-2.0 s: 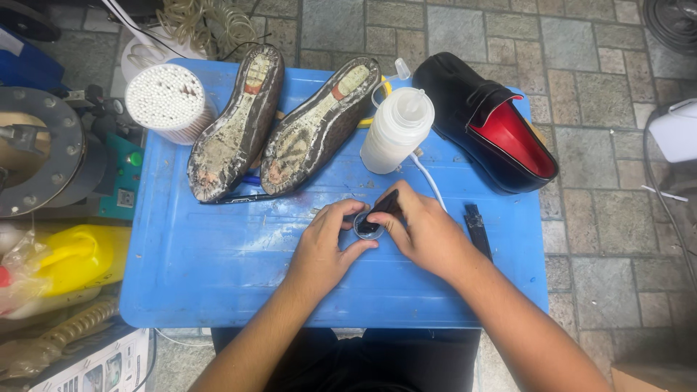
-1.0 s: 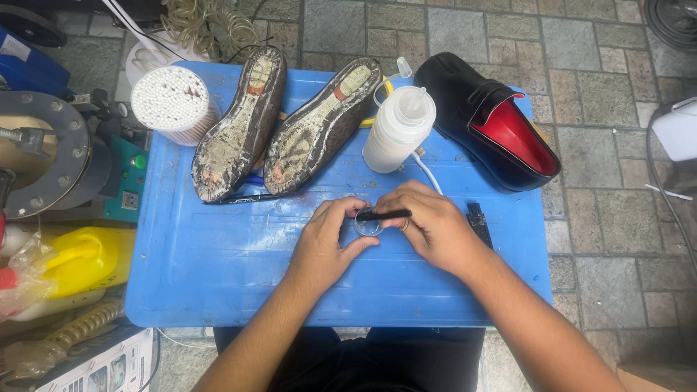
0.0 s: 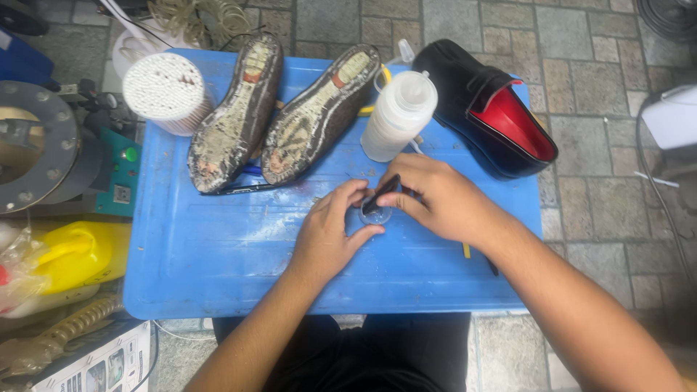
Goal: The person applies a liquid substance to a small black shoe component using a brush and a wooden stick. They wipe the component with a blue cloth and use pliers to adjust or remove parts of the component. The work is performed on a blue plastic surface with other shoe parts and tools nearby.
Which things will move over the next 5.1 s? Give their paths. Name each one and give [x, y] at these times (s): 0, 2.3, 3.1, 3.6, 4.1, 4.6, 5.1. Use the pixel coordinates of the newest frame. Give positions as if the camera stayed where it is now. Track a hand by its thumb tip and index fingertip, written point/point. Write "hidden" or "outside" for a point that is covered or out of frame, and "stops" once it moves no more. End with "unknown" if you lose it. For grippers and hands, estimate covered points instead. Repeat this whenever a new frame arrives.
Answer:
black flat brush: [381, 194] [356, 163] [382, 169] [377, 158] [378, 162] [401, 180] [409, 188]
small clear plastic cup: [376, 212] [343, 188] [367, 192] [360, 181] [360, 184] [382, 196] [389, 204]
blue cloth with dark trim: hidden [144, 342] [412, 202] [394, 237] [411, 215] [438, 271] [438, 271]
left hand: [385, 232]/[362, 183] [71, 357]/[38, 368] [377, 209]/[373, 162] [375, 200]/[372, 151] [373, 203]/[370, 154] [393, 219]/[394, 162] [402, 225]/[395, 176]
right hand: [382, 204]/[384, 191] [449, 233]/[459, 198] [417, 226]/[421, 180] [401, 283]/[387, 250] [407, 256]/[403, 227] [436, 241]/[447, 223] [404, 195]/[406, 185]

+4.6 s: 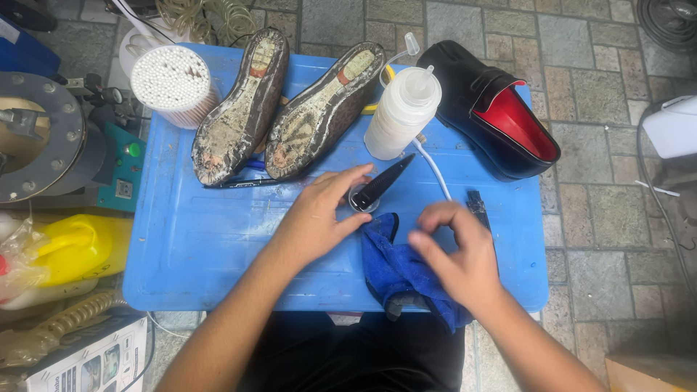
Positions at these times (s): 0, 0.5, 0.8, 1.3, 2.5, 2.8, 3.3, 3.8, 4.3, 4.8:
black flat brush: [382, 182] [390, 190] [381, 198] [382, 212] [384, 212] [390, 211] [391, 211] [388, 212] [389, 191] [410, 191]
left hand: [369, 220]/[371, 163] [379, 227]/[373, 178] [378, 225]/[373, 188] [382, 221]/[371, 188] [381, 220]/[371, 185] [381, 221]/[371, 185] [379, 222]/[371, 184] [379, 222]/[372, 186] [379, 222]/[372, 183] [376, 218]/[369, 178]
right hand: [411, 244]/[422, 226] [380, 197]/[383, 186] [375, 205]/[379, 191] [384, 223]/[379, 203] [383, 219]/[379, 200] [385, 219]/[386, 203] [387, 215]/[391, 203] [384, 215]/[389, 205] [382, 190]/[387, 187] [407, 191]/[410, 185]

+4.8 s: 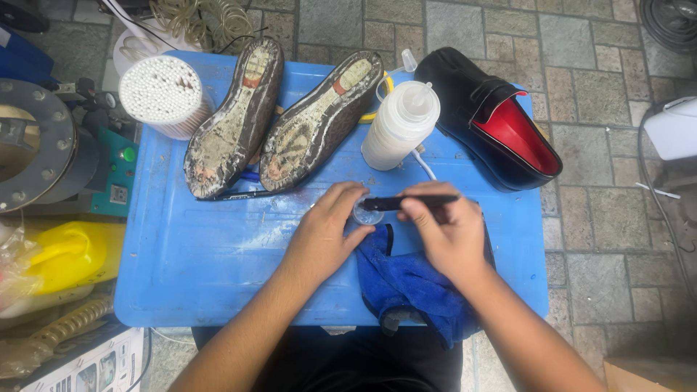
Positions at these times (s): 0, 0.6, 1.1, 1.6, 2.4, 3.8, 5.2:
black flat brush: [408, 201] [417, 192] [453, 263] [452, 256] [425, 277] [424, 273] [344, 258]
black flat brush: [481, 234] [481, 234] [481, 234] [481, 234] [481, 234] [481, 234] [459, 240]
blue cloth with dark trim: [414, 285] [414, 285] [410, 297] [419, 297] [373, 333] [339, 305] [308, 289]
left hand: [372, 231]/[366, 190] [352, 239]/[340, 214] [377, 255]/[372, 253] [397, 274]/[403, 245] [409, 300]/[385, 302] [346, 264]/[348, 267] [319, 244]/[300, 244]
right hand: [405, 203]/[407, 197] [436, 181]/[430, 182] [471, 259]/[463, 250] [460, 257]/[457, 245] [414, 292]/[418, 275] [416, 277]/[408, 269] [452, 253]/[447, 226]

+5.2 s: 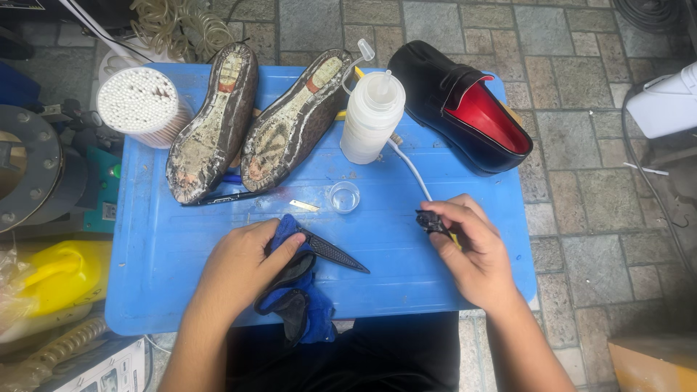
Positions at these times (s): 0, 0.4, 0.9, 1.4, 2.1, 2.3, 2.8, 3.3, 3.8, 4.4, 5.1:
black flat brush: [330, 252] [330, 252] [330, 252] [373, 255] [371, 264] [370, 265] [376, 274] [369, 265] [371, 260] [403, 177] [362, 197]
black flat brush: [438, 224] [424, 235] [463, 208] [472, 212] stops
blue cloth with dark trim: [294, 283] [295, 282] [311, 287] [319, 298] [323, 290] stops
left hand: [302, 239]/[286, 241] [301, 238]/[281, 230] [316, 249]/[313, 239] [308, 252]/[317, 240] [338, 243]/[351, 247] [334, 244]/[349, 250] [344, 264]/[355, 261] [348, 250]/[356, 249] [348, 249]/[350, 247] [340, 205]/[323, 175] [355, 215]/[341, 179]
right hand: [433, 239]/[425, 211] [418, 247]/[412, 225] [453, 206]/[457, 181] [372, 254]/[360, 246] [361, 270]/[354, 260] [360, 270]/[353, 261] [369, 277]/[358, 278] [365, 274]/[363, 260] [364, 272]/[366, 254] [394, 182]/[398, 170] [360, 202]/[359, 194]

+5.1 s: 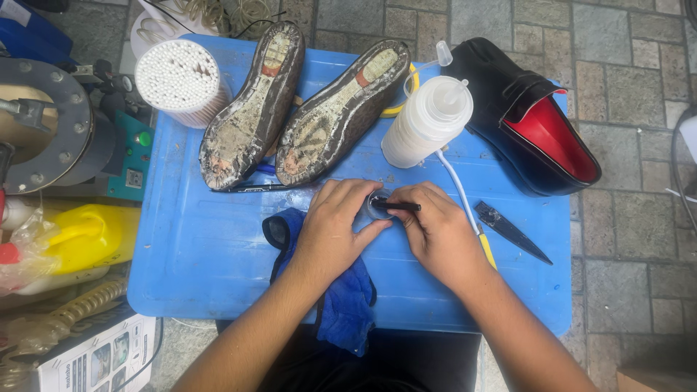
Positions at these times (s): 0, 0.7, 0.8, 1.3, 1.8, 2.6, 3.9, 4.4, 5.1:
black flat brush: [396, 205] [392, 196] [388, 203] [399, 213] [398, 207] [387, 202] [385, 198] [393, 212] [382, 198]
right hand: [396, 212]/[397, 204] [388, 207]/[392, 198] [387, 212]/[387, 203] [413, 222]/[396, 206] [396, 215]/[399, 205] [396, 211]/[386, 198] [390, 203]/[385, 196] [394, 221]/[388, 209] [380, 201]/[380, 198]

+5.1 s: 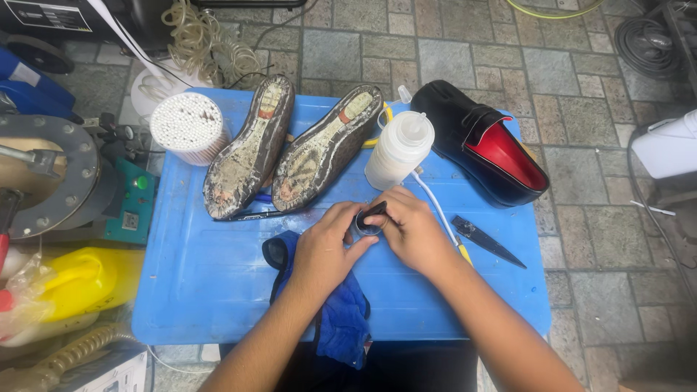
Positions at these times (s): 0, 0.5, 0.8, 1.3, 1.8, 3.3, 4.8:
black flat brush: [372, 215] [382, 221] [383, 225] [379, 212] [385, 218] [377, 220] [387, 211]
right hand: [371, 218]/[370, 215] [380, 227]/[376, 215] [381, 231]/[378, 222] [375, 219]/[377, 213] [380, 224]/[379, 214] [387, 226]/[377, 218] [385, 217]/[389, 213]

